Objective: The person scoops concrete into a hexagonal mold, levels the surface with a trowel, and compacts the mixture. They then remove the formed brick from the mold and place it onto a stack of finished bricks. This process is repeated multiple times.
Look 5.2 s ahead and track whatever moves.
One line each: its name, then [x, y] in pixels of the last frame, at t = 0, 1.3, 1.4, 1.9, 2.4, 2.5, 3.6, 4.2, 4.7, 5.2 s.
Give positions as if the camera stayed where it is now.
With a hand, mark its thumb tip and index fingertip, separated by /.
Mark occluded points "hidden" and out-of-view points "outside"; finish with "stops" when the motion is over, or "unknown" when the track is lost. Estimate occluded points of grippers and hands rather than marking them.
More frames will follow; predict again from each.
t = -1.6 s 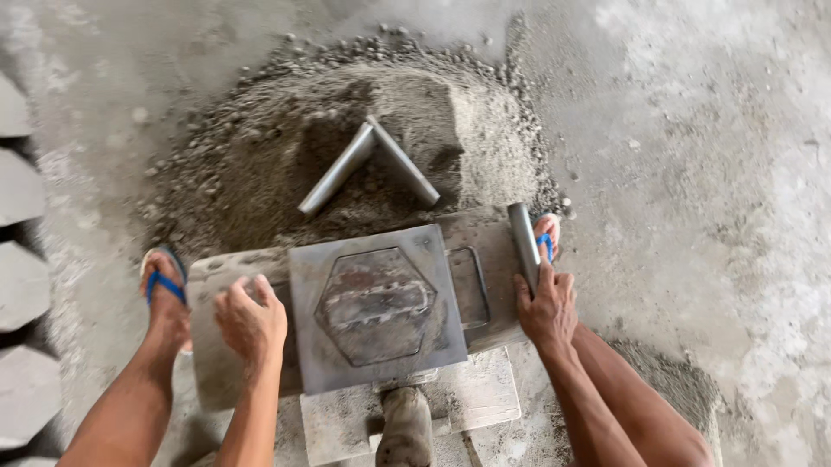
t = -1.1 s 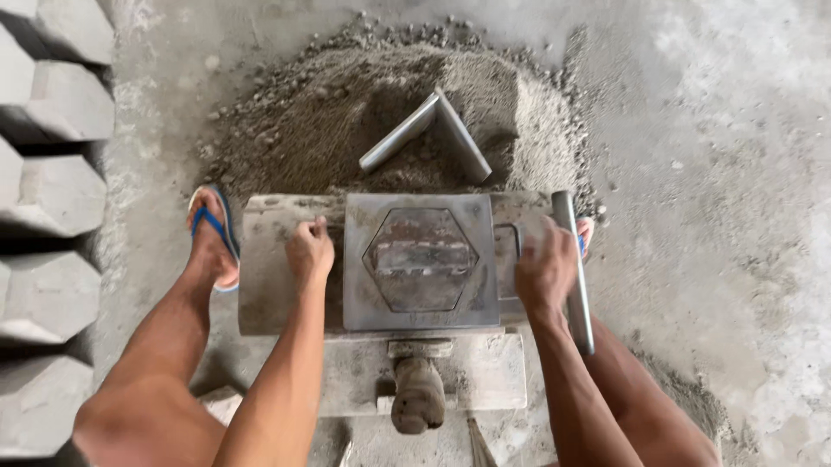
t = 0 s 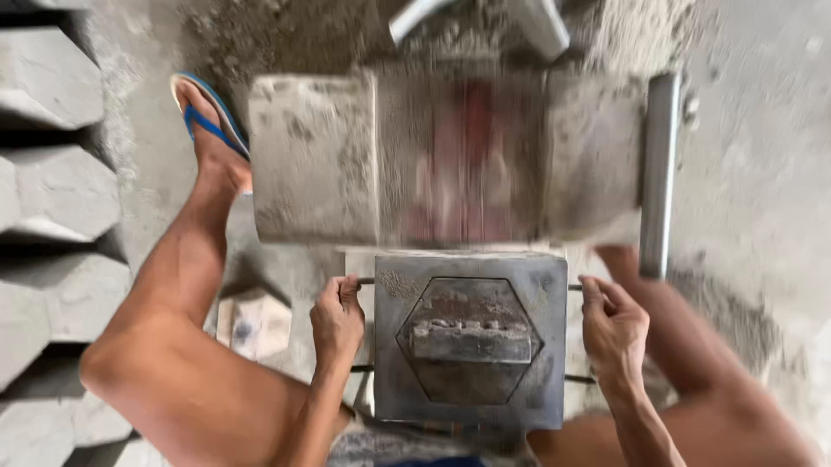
square metal mold with hexagonal opening: [469, 341] [454, 293] stops
hexagonal metal press lid with handle: [469, 341] [464, 338] [464, 341] [427, 282] [243, 155] [263, 165] [281, 164] stops
hexagonal concrete brick: hidden [460, 405] [460, 405] [460, 405] [460, 405] [460, 405] [442, 281] hidden hidden hidden
left hand: [345, 262]/[351, 280] [478, 391]/[467, 333] [479, 394]/[469, 337] [443, 326]/[426, 278] [284, 152]/[245, 152] [278, 161]/[237, 158] [335, 227]/[382, 210] unknown
right hand: [582, 266]/[581, 264] [488, 378]/[494, 337] [486, 379]/[493, 338] [449, 317]/[447, 279] [280, 124]/[255, 128] [302, 138]/[269, 119] [548, 227]/[497, 210] unknown

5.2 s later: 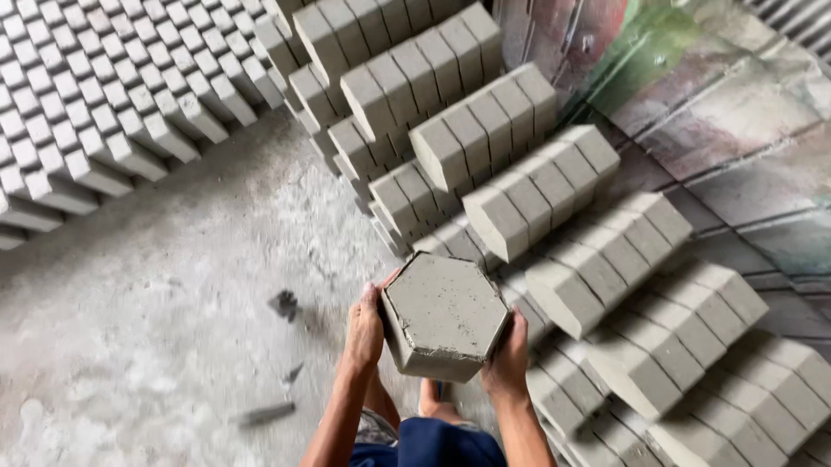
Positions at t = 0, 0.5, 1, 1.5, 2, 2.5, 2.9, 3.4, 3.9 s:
hexagonal concrete brick: [443, 314] [391, 160] [412, 168] [419, 170] [418, 179] [417, 182] [417, 182] hidden hidden
black hexagonal base plate: hidden hidden [391, 181] [403, 177] [402, 183] [397, 180] [362, 198] outside outside
left hand: [371, 286]/[402, 274] [362, 117]/[369, 139] [397, 126]/[392, 149] [401, 133]/[400, 146] [400, 144]/[402, 153] [382, 145]/[387, 157] [361, 156]/[365, 178] [412, 440]/[428, 440] outside
right hand: [511, 308]/[479, 300] [436, 193]/[429, 186] [443, 191]/[437, 197] [448, 188]/[441, 198] [448, 184]/[442, 197] [424, 202]/[423, 201] [389, 233]/[393, 228] outside outside

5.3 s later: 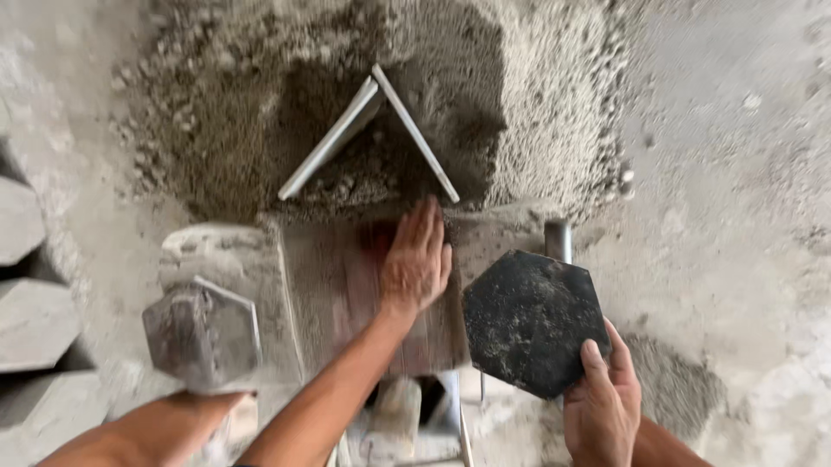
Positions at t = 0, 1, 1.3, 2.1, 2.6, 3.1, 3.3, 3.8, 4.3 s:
square metal mold with hexagonal opening: [409, 405] [409, 405] [409, 405] [395, 430] [382, 308] [387, 276] stops
black hexagonal base plate: [535, 323] [392, 278] stops
ridged metal scraper plate: [328, 139] [328, 139] [328, 139] [328, 139] [328, 139] [328, 139] [335, 103] [292, 35] [292, 103]
flat metal scraper plate: [414, 134] [414, 134] [414, 134] [414, 134] [414, 134] [414, 134] [405, 92] [398, 41] [423, 89]
left hand: [450, 256]/[442, 220] [320, 361]/[309, 342] [311, 388]/[307, 381] [258, 435]/[255, 446] [235, 320]/[221, 308] [295, 189]/[271, 157] [309, 131]/[307, 129] [276, 83]/[279, 78] [290, 144]/[293, 145]
right hand: [592, 344]/[598, 317] [432, 356]/[438, 331] [482, 367]/[487, 346] [507, 448]/[490, 440] [481, 290]/[473, 288] [417, 177]/[435, 144] [424, 110]/[426, 119] [407, 81]/[403, 73] [416, 119]/[419, 141]

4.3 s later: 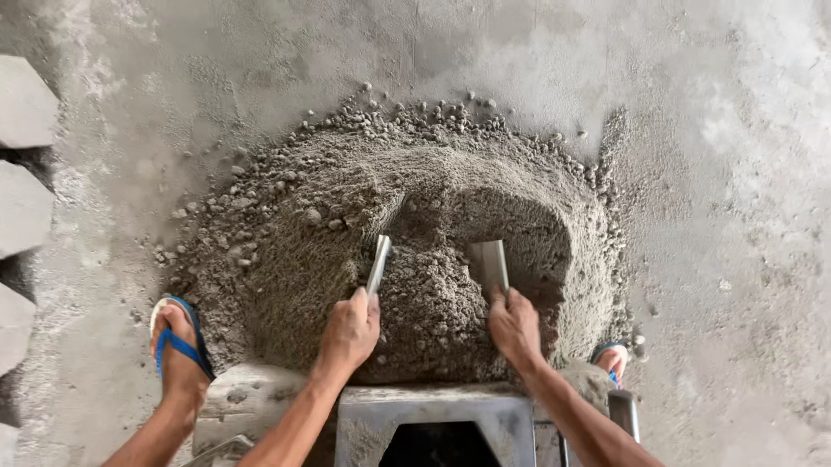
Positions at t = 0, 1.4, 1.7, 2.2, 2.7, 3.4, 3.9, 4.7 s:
ridged metal scraper plate: [377, 270] [394, 443] outside outside [359, 277] [380, 435] outside [348, 327]
flat metal scraper plate: [490, 270] outside outside outside [416, 338] outside outside [470, 391]
left hand: [373, 307]/[369, 305] outside outside outside [344, 325]/[344, 297] outside outside [334, 383]/[327, 328]
right hand: [490, 296]/[487, 313] outside outside outside [438, 347]/[434, 342] outside outside [514, 385]/[504, 373]

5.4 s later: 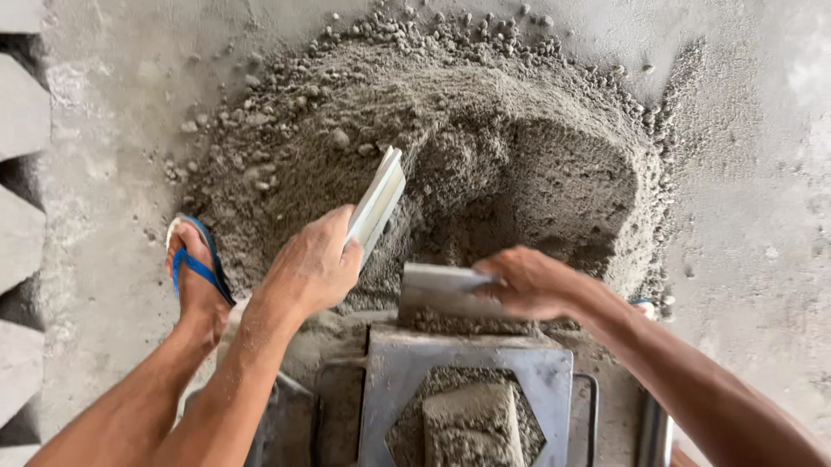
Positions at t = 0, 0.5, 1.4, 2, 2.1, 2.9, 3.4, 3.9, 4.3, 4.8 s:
steel pipe: [653, 435] [653, 435] [653, 435] [653, 435] [653, 435] [653, 435] [653, 435] [653, 435] [653, 435] [667, 462]
ridged metal scraper plate: [374, 208] [424, 321] [503, 429] [354, 256] [408, 224] [434, 238] stops
flat metal scraper plate: [454, 294] [459, 397] outside [598, 284] [564, 229] [525, 234] stops
left hand: [352, 251]/[352, 217] [392, 450]/[397, 385] outside [352, 319]/[343, 285] [399, 276]/[398, 248] [331, 378]/[326, 376] outside outside outside outside
right hand: [482, 296]/[489, 305] [535, 463]/[491, 437] outside [616, 323]/[615, 321] [582, 276]/[592, 261] [591, 452]/[603, 417] outside outside outside [653, 437]/[683, 418]

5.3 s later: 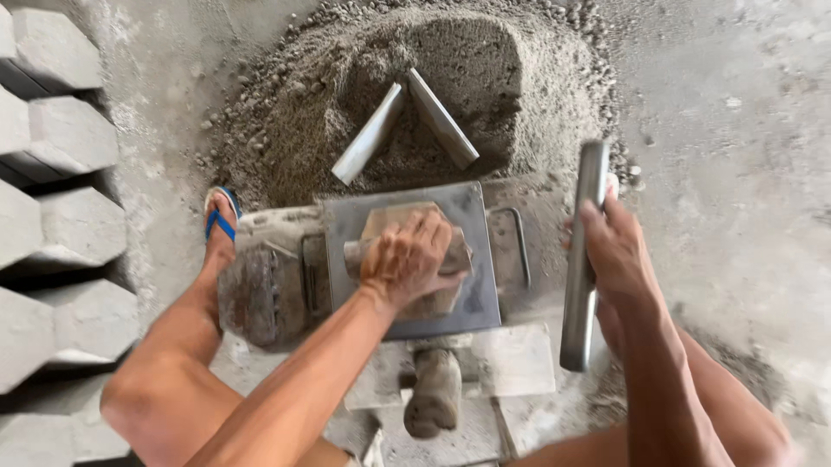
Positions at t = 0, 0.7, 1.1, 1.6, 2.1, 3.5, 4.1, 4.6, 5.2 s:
steel pipe: [584, 256] [484, 270] [461, 312] [466, 303] [452, 360] [502, 275] stops
hexagonal wooden tamper block: [409, 259] [394, 285] [380, 268] [388, 282] [398, 281] outside outside hidden hidden
left hand: [458, 278]/[435, 235] [373, 290]/[363, 255] [369, 293]/[360, 252] [370, 287]/[359, 259] [370, 281]/[362, 253] [70, 403]/[12, 374] [170, 429]/[137, 419] [348, 331]/[297, 295] [690, 323]/[710, 279]
right hand: [574, 205]/[569, 211] [394, 276]/[398, 304] [395, 306]/[393, 342] [402, 298]/[405, 332] [418, 317]/[425, 352] [8, 403]/[6, 363] outside/[45, 454] [396, 251]/[437, 206] [784, 379]/[790, 360]

